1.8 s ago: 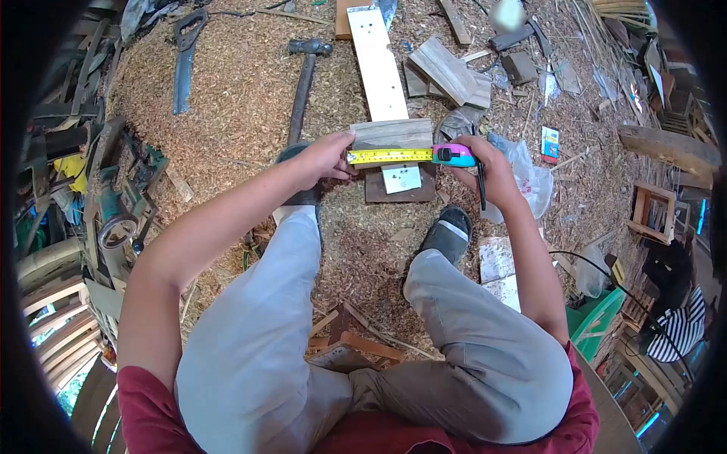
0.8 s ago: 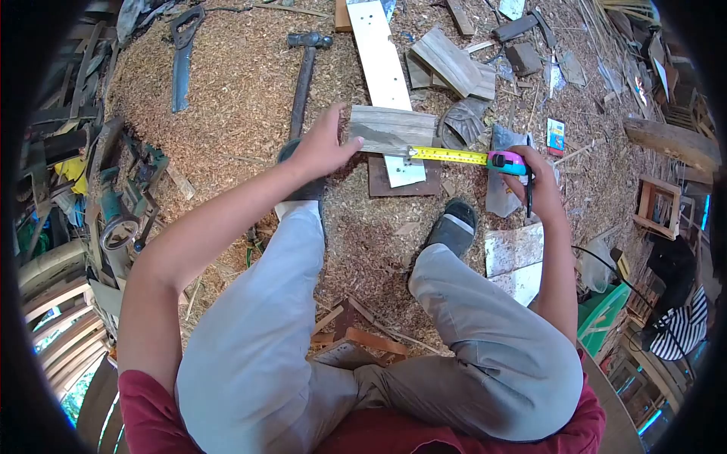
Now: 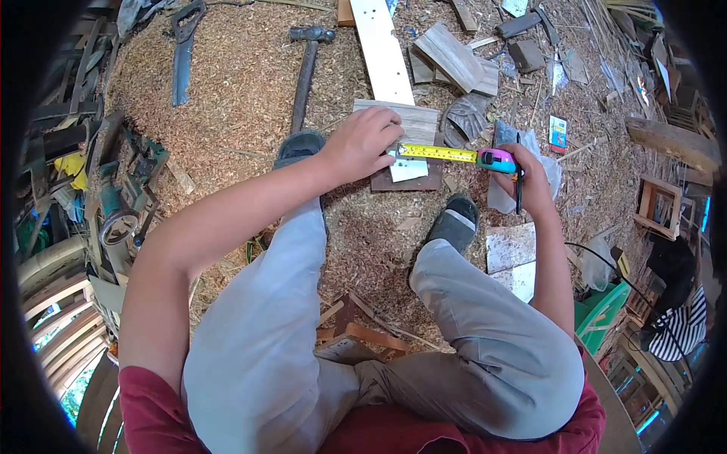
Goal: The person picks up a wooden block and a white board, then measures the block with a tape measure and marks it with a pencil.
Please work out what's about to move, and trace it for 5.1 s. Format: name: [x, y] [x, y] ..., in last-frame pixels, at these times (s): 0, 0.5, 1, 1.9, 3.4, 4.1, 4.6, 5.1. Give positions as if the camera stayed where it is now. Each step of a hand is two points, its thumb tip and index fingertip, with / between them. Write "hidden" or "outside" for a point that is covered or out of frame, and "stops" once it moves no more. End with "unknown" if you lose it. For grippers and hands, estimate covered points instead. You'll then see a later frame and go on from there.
grey-brown wooden block: [395, 125] [396, 125] [397, 127] [397, 125] [403, 132] [405, 148] stops
pink and teal tape measure: [496, 160] [496, 160] [497, 162] [491, 160] [516, 169] [514, 175] [506, 157] [505, 152]
black pencil: [518, 182] [519, 182] [519, 184] [512, 183] [530, 194] [527, 202] [523, 181] [522, 178]
left hand: [391, 157]/[399, 135] [396, 157]/[400, 142] [395, 156]/[397, 144] [398, 157]/[399, 145] [361, 152]/[429, 108] [374, 169]/[382, 120] [384, 158]/[400, 121] [403, 132]/[409, 114]
right hand: [493, 174]/[498, 153] [494, 174]/[499, 154] [496, 176]/[499, 154] [492, 173]/[498, 153] [507, 178]/[521, 165] [507, 188]/[518, 168] [501, 173]/[511, 149] [501, 169]/[508, 145]

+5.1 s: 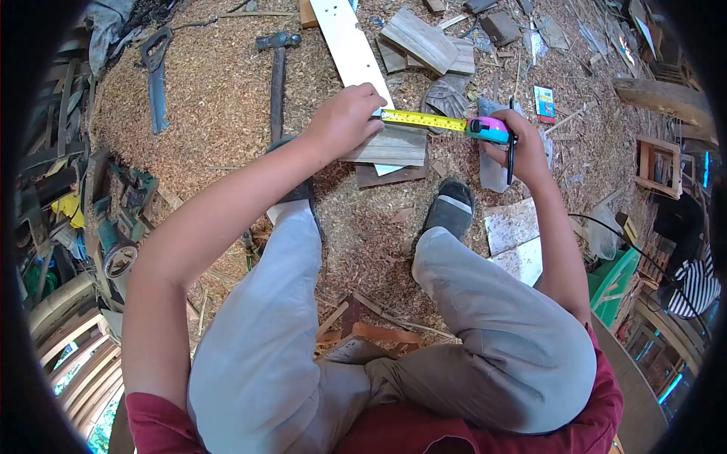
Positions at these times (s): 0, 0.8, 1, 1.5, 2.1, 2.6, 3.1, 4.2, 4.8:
grey-brown wooden block: [385, 142] [386, 142] [386, 143] [386, 146] [350, 142] [392, 113] stops
pink and teal tape measure: [488, 129] [483, 130] [482, 130] [491, 127] [492, 130] [505, 127] [471, 124] [450, 110] [456, 108]
black pencil: [510, 153] [504, 151] [501, 149] [511, 149] [510, 155] [523, 154] [495, 146] [476, 133] [482, 130]
left hand: [379, 125]/[383, 105] [385, 122]/[384, 112] [385, 121]/[384, 112] [359, 136]/[391, 106] [343, 173]/[350, 109] [368, 140]/[374, 85] [328, 102]/[326, 107] [347, 118]/[339, 116] [352, 119]/[342, 111]
right hand: [487, 148]/[491, 122] [482, 145]/[487, 123] [480, 145]/[486, 124] [484, 140]/[495, 124] [484, 142]/[497, 126] [496, 131]/[513, 119] [469, 140]/[474, 113] [450, 127]/[453, 96] [457, 124]/[459, 94]

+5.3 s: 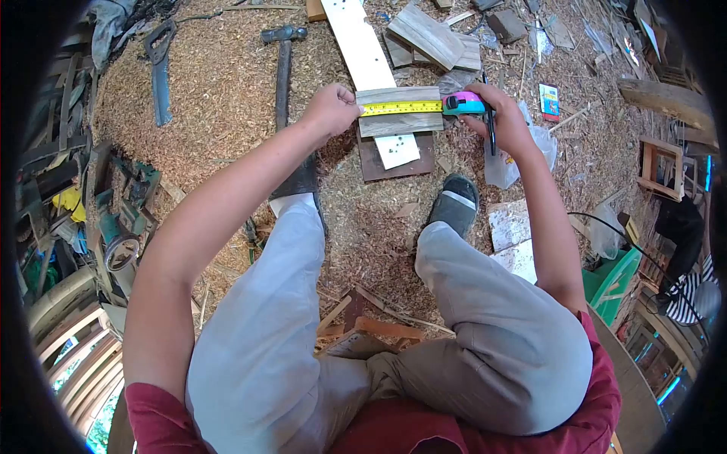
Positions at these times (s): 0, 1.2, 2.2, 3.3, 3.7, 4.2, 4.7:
black pencil: [492, 127] [489, 121] [471, 118] [472, 115] [477, 118] [475, 156] [436, 142]
left hand: [362, 111]/[349, 105] [367, 111]/[359, 112] [355, 123]/[348, 122] stops
right hand: [465, 119]/[467, 89] [461, 121]/[469, 94] [446, 114]/[455, 86] [448, 115]/[454, 81] [448, 105]/[461, 74] [435, 123]/[425, 104] [403, 128]/[410, 121]

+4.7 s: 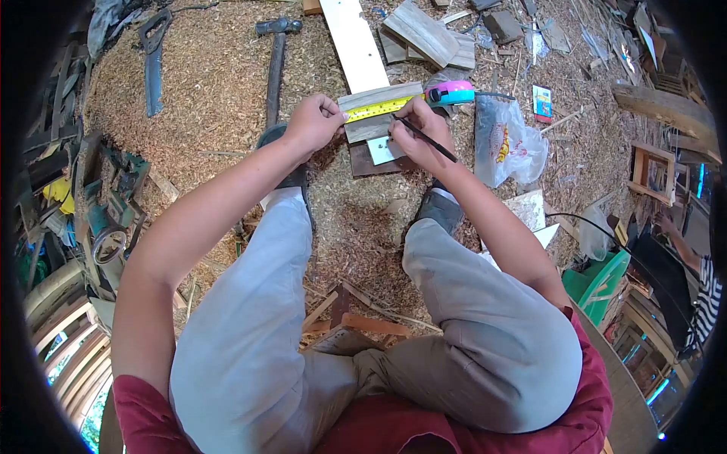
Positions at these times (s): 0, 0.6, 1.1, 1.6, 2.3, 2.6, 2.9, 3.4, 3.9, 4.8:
right hand: [394, 124]/[402, 117] [394, 124]/[405, 118] [394, 124]/[405, 118] [393, 122]/[405, 117] [398, 138]/[408, 136] stops

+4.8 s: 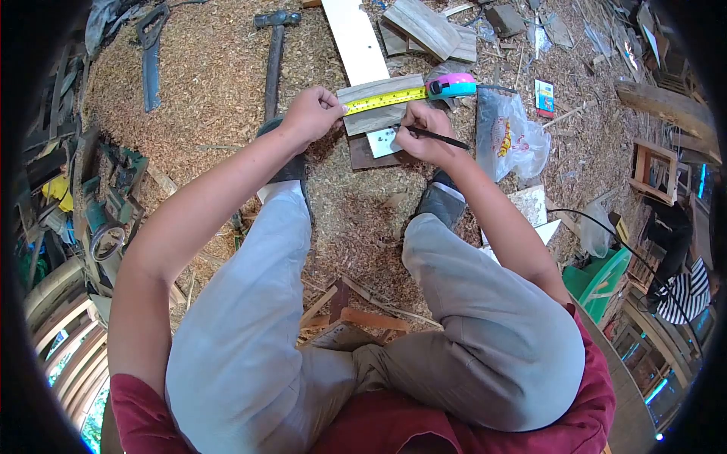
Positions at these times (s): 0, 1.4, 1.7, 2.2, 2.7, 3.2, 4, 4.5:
pink and teal tape measure: [452, 86] [452, 86] [452, 86] [452, 86] [447, 88] [449, 90] [488, 110] [490, 110]
black pencil: [434, 136] [435, 134] [434, 132] [437, 132] [484, 110] [477, 114] [511, 133] [511, 131]
left hand: [344, 110]/[336, 110] [345, 110]/[338, 111] [344, 109]/[337, 111] [345, 109]/[337, 111] [345, 110]/[335, 111] [358, 139]/[355, 87] [372, 133]/[377, 106] [385, 131]/[380, 109]
right hand: [399, 132]/[410, 129] [399, 133]/[409, 129] [400, 133]/[409, 129] [401, 134]/[412, 130] [454, 100]/[451, 68] [456, 104]/[455, 73] [493, 123]/[495, 97] [496, 124]/[495, 97]

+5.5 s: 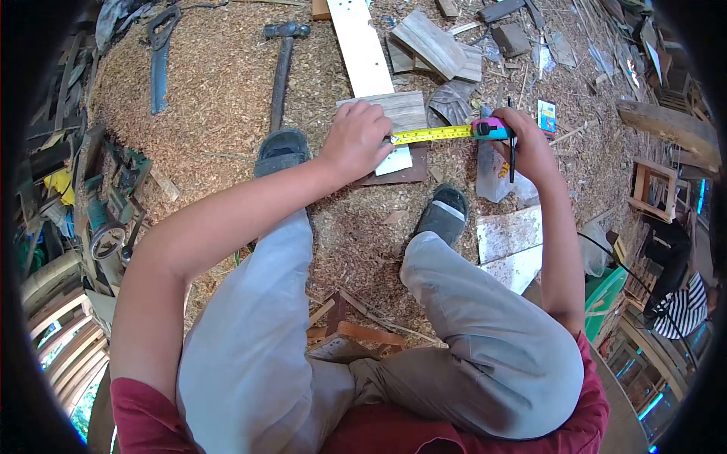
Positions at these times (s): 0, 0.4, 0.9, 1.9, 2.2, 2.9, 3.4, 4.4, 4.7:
black pencil: [511, 153] [511, 154] [503, 149] [503, 149] [504, 148] [503, 149] [515, 156] [506, 171] [505, 167]
left hand: [388, 148]/[384, 134] [390, 147]/[383, 135] [390, 146]/[386, 135] [390, 146]/[387, 136] [390, 146]/[387, 135] [391, 146]/[387, 136] [363, 145]/[378, 103] [358, 158]/[360, 99] [369, 138]/[365, 92]
right hand: [495, 143]/[495, 119] [494, 142]/[495, 119] [488, 142]/[489, 119] [488, 142]/[488, 118] [488, 142]/[488, 118] [487, 142]/[488, 118] [497, 146]/[501, 123] [484, 154]/[493, 131] [485, 152]/[492, 126]

